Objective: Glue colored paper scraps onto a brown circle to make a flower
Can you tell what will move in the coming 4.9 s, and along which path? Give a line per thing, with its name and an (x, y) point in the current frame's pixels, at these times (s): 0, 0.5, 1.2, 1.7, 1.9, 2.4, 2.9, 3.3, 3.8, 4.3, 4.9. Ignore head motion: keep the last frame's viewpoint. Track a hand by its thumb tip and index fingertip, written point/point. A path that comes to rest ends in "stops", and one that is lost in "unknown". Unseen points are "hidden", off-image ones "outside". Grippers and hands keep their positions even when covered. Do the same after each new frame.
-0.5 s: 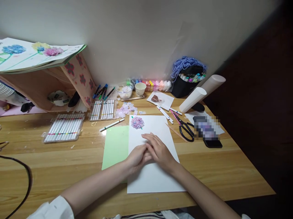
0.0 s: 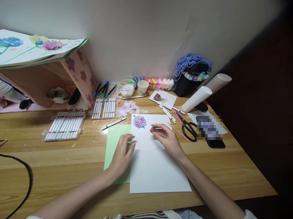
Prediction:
brown clay piece: (152, 130) (149, 128) (145, 133) (144, 133) (144, 133) (143, 133) (143, 134) (144, 134) stops
left hand: (137, 141)/(137, 137) (137, 134)/(135, 139) (133, 136)/(131, 142) (133, 136)/(131, 141) (134, 136)/(131, 142) (134, 136)/(131, 141) (134, 136)/(131, 141) (134, 136)/(131, 141) (148, 153)/(147, 134) (147, 158)/(148, 136) (146, 154)/(148, 135)
right hand: (152, 133)/(151, 127) (150, 128)/(149, 126) (146, 134)/(143, 133) (147, 140)/(141, 131) (146, 143)/(142, 132) (149, 145)/(143, 132) (148, 147)/(141, 135) (150, 144)/(144, 131) (154, 141)/(148, 129) (155, 142)/(146, 134) (155, 142)/(147, 133)

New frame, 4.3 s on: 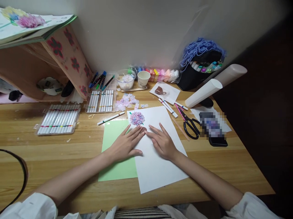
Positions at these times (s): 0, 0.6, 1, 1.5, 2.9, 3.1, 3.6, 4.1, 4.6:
left hand: (144, 156)/(147, 133) (143, 152)/(146, 132) (147, 153)/(146, 130) (145, 163)/(148, 134) (144, 152)/(147, 133) (148, 156)/(148, 133) (150, 155)/(148, 132) (149, 163)/(147, 134) (144, 161)/(145, 136)
right hand: (153, 140)/(145, 131) (153, 140)/(145, 130) (154, 141)/(144, 134) (150, 139)/(145, 129) (160, 136)/(151, 130) (164, 129)/(155, 127) (167, 126)/(157, 127) (164, 127)/(155, 127) (159, 131)/(151, 128)

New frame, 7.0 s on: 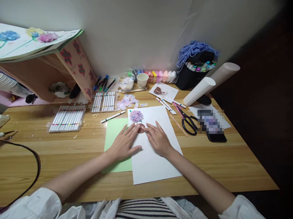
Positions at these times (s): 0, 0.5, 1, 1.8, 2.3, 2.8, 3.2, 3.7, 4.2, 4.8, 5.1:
left hand: (142, 149)/(142, 127) (141, 147)/(143, 128) (143, 150)/(143, 128) (145, 146)/(146, 129) (146, 149)/(146, 128) (148, 148)/(147, 127) (147, 147)/(146, 127) (141, 146)/(144, 130) (136, 145)/(139, 131) (138, 145)/(138, 128) (140, 148)/(141, 131)
right hand: (148, 135)/(142, 129) (148, 135)/(141, 128) (147, 134)/(142, 125) (155, 133)/(148, 128) (157, 131)/(149, 126) (157, 130)/(150, 126) (157, 129)/(150, 126) (152, 132)/(147, 126) (144, 137)/(141, 127) stops

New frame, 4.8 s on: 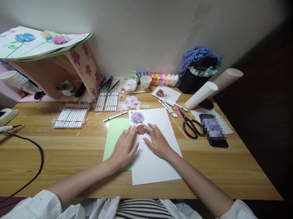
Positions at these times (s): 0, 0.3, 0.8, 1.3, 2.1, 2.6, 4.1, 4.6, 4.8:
left hand: (139, 145)/(139, 128) (140, 147)/(142, 132) (135, 136)/(140, 128) (136, 137)/(139, 127) (138, 136)/(140, 126) (139, 138)/(141, 125) (142, 145)/(149, 129) (146, 147)/(153, 130) (146, 148)/(152, 131)
right hand: (144, 139)/(143, 128) (145, 138)/(143, 127) (146, 143)/(137, 137) (144, 143)/(136, 137) (147, 137)/(143, 128) (144, 138)/(142, 127) (207, 131)/(207, 124) (183, 135)/(175, 130) (157, 136)/(151, 127)

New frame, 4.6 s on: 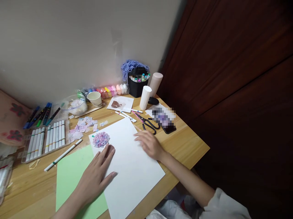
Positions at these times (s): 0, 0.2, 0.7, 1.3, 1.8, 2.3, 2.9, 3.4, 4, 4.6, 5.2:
wooden sculpting tool: (138, 128) (138, 128) (138, 128) (138, 128) (138, 128) (138, 128) (138, 128) (138, 128) (138, 128) (137, 131) (141, 136)
white marker with green bands: (64, 155) (64, 155) (64, 155) (64, 155) (64, 155) (64, 155) (64, 155) (64, 155) (64, 155) (64, 155) (50, 168)
left hand: (114, 173)/(115, 151) (115, 174)/(115, 151) (111, 176)/(111, 154) (108, 174)/(107, 155) (107, 165)/(104, 150) (107, 164)/(106, 151) (107, 171)/(103, 155) (106, 177)/(100, 158) (92, 173)/(86, 154) (62, 165)/(63, 158) (75, 139)/(75, 142)
right hand: (141, 141)/(134, 140) (120, 155)/(111, 149) (123, 152)/(112, 151) (118, 156)/(109, 148) (113, 159)/(108, 149) (113, 158)/(107, 151) (115, 154)/(110, 149) (115, 157)/(110, 148) (109, 136)/(109, 134) (139, 128)/(140, 127) (139, 131)/(141, 133)

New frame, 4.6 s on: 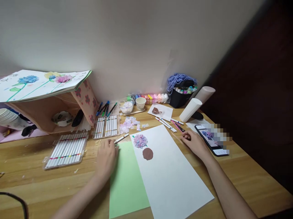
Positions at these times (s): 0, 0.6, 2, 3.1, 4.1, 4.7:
wooden sculpting tool: (179, 140) (182, 146) (186, 142) (159, 146) (169, 151) (167, 150)
white marker with green bands: (120, 139) (108, 147) (113, 137) stops
small lilac paper scrap: hidden hidden (132, 130) (150, 152) (149, 149) (149, 149)
left hand: (117, 147)/(117, 142) (125, 131)/(124, 133) (131, 131)/(130, 132) (150, 151)/(148, 154) (146, 150)/(145, 152) (146, 149)/(145, 152)
right hand: (181, 137)/(182, 138) (179, 141)/(181, 144) (177, 139)/(179, 136) (152, 150)/(153, 152) (165, 146)/(159, 148) (167, 144)/(160, 150)

